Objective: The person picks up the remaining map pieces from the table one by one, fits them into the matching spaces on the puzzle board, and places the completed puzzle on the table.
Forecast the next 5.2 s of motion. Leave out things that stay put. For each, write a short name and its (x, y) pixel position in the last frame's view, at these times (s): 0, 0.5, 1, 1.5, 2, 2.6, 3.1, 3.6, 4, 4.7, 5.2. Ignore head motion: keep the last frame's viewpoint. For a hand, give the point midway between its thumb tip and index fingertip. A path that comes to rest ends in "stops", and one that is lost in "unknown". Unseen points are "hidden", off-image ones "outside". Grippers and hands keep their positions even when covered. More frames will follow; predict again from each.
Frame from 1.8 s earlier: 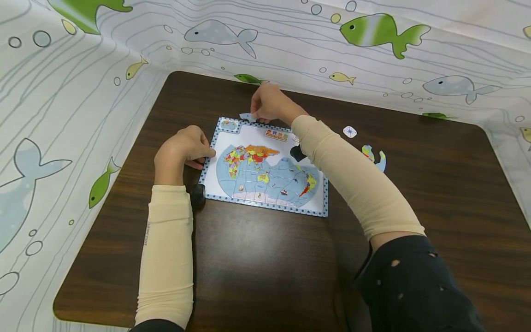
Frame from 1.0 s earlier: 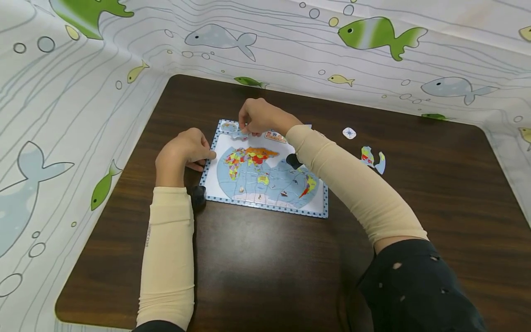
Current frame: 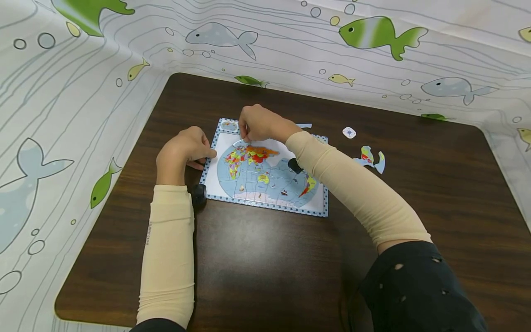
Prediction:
right hand: (239, 139) (239, 139) (240, 140) (239, 139) (246, 138) (277, 128) (302, 125) (319, 124) (337, 126) (346, 128) (347, 127)

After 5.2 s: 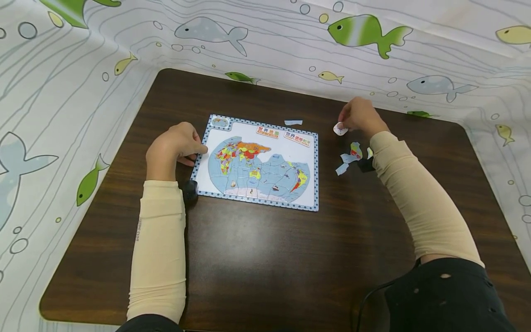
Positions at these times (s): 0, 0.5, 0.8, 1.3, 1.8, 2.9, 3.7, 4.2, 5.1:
white compass puzzle piece: (340, 128) (331, 124) (320, 122) (302, 121) (281, 121) (245, 126) (243, 129) stops
right hand: (336, 124) (327, 118) (317, 117) (297, 116) (276, 115) (240, 120) (238, 123) (236, 127) (268, 114)

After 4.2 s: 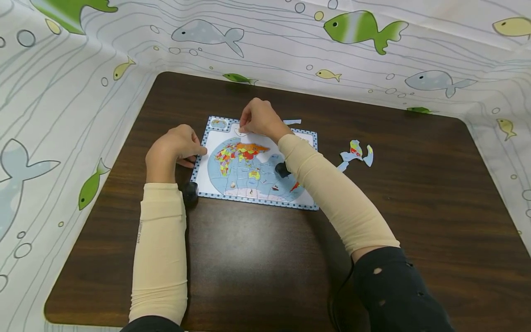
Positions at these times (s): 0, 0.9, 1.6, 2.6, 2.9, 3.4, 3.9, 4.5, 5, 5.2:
light blue strip puzzle piece: (292, 122) (292, 122) (290, 121) (291, 121) (292, 121) (287, 119) (270, 123) (258, 129) (251, 135) (248, 139)
right hand: (235, 128) (266, 113) (287, 119) (293, 120) (294, 120) (290, 120) (273, 122) (262, 128) (254, 134) (251, 137)

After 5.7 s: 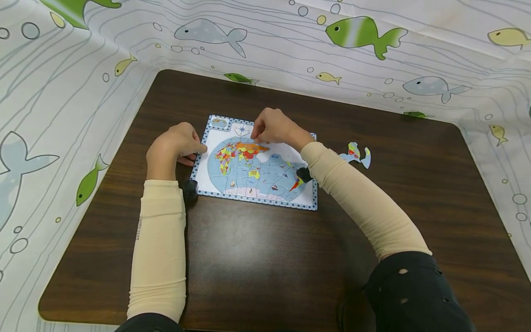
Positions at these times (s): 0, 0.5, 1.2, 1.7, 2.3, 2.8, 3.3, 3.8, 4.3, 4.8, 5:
blue notched ocean puzzle piece: (347, 158) (347, 158) (347, 158) (347, 158) (343, 158) (346, 157) (348, 155) (343, 151) (331, 148) (312, 146) (299, 147)
right hand: (249, 140) (248, 140) (290, 133) (321, 144) (341, 157) (345, 158) (347, 152) (341, 147) (329, 144) (309, 142) (296, 142)

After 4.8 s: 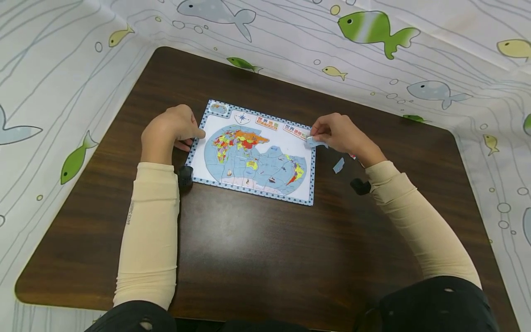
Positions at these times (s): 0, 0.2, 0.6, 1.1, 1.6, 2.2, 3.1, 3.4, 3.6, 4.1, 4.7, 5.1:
blue notched ocean puzzle piece: (314, 142) (300, 142) (276, 142) (263, 148) stops
right hand: (311, 138) (298, 136) (272, 137) (256, 143) (254, 146) (254, 145) (287, 134) (311, 132) (323, 134) (347, 136) (350, 144) (350, 142)

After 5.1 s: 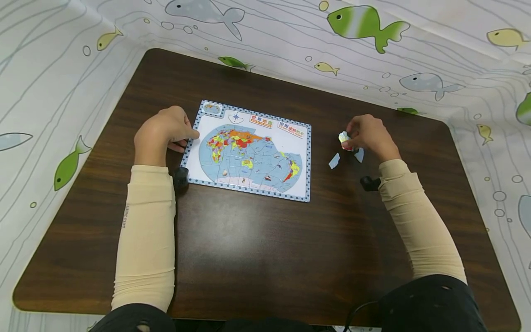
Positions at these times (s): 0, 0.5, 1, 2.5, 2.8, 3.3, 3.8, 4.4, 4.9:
colorful North America puzzle piece: (345, 140) (333, 138) (304, 142) (280, 143) stops
right hand: (344, 138) (332, 133) (302, 136) (275, 139) (276, 139) (272, 142) (295, 137) (329, 142) (354, 146)

